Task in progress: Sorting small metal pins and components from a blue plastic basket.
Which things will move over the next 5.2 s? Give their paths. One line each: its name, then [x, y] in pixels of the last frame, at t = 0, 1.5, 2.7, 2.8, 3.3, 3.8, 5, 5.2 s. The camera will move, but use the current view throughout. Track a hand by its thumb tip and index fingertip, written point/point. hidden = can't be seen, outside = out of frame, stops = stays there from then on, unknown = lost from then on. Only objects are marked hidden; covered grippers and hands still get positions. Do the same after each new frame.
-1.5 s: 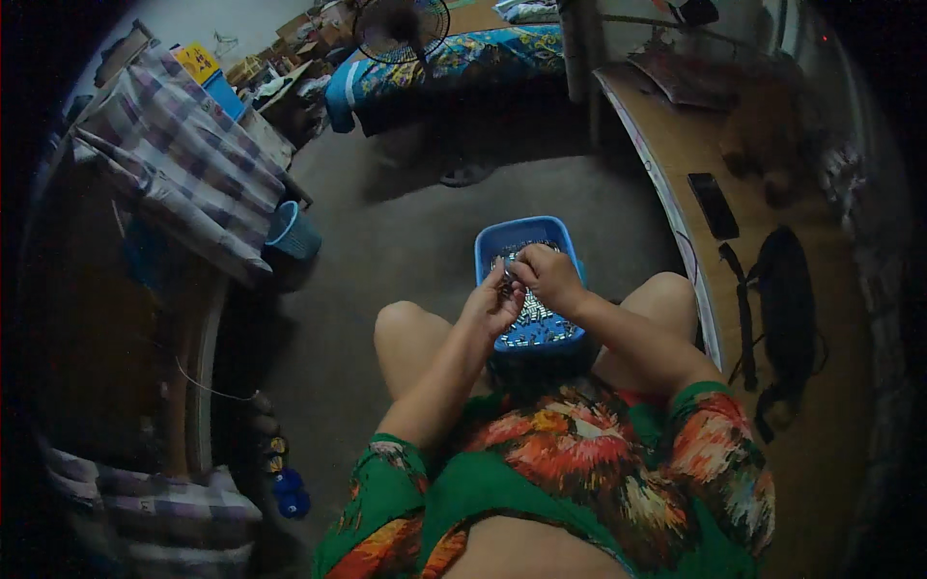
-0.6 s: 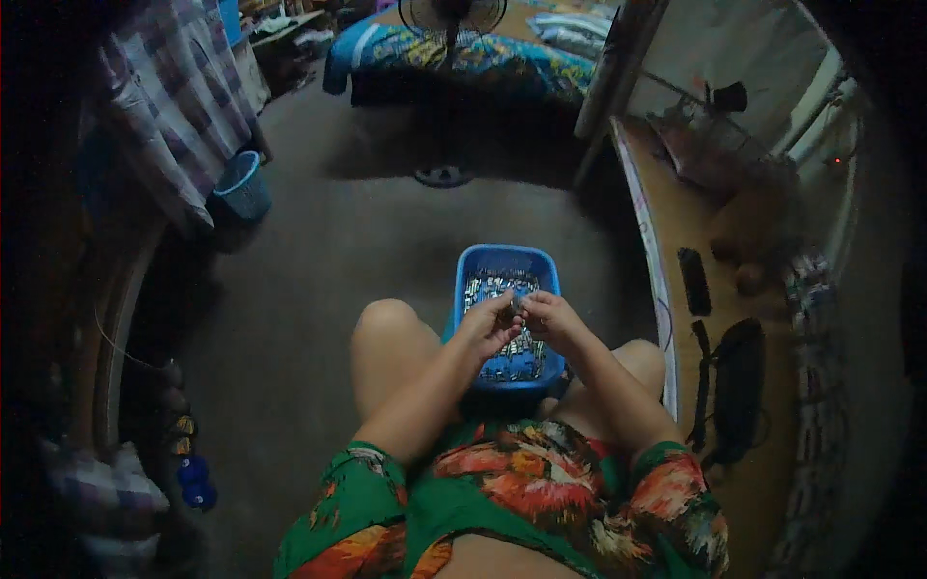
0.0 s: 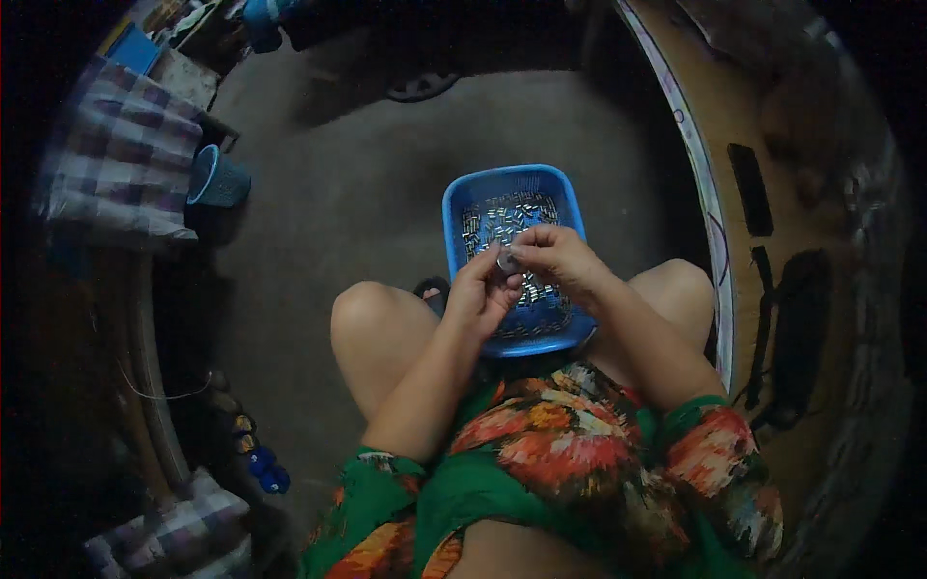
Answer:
right hand: [517, 248]/[514, 251] [521, 250]/[523, 250] [534, 238]/[530, 235] [537, 235]/[532, 232] [534, 240]/[524, 235] [532, 242]/[530, 240] [517, 261]/[523, 252] [520, 250]/[522, 250]

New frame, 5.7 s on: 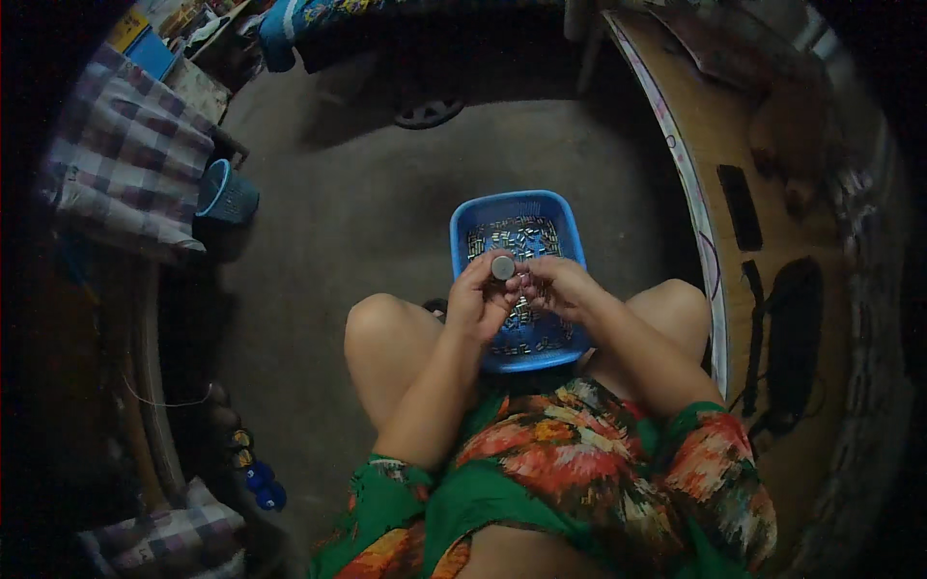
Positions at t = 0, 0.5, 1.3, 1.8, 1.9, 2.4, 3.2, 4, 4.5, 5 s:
right hand: [531, 262]/[522, 270] [521, 270]/[523, 263] [527, 271]/[526, 261] [520, 276]/[522, 266] [524, 268]/[522, 263] [542, 251]/[532, 250] [516, 274]/[517, 265] [522, 271]/[523, 270] [521, 274]/[521, 269] [537, 252]/[528, 257]

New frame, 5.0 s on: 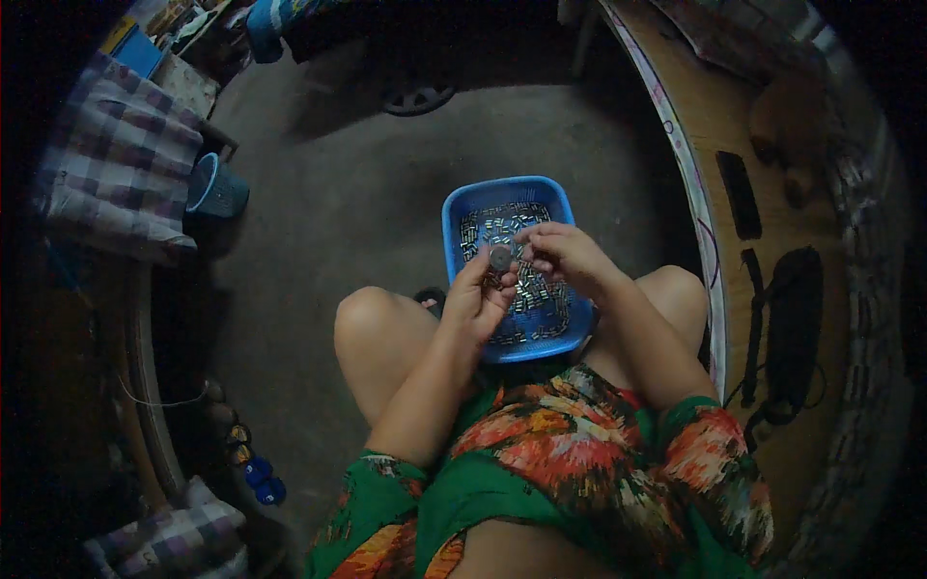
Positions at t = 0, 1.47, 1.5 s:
right hand: [530, 241]/[521, 246] [518, 256]/[515, 253] [518, 256]/[514, 253]

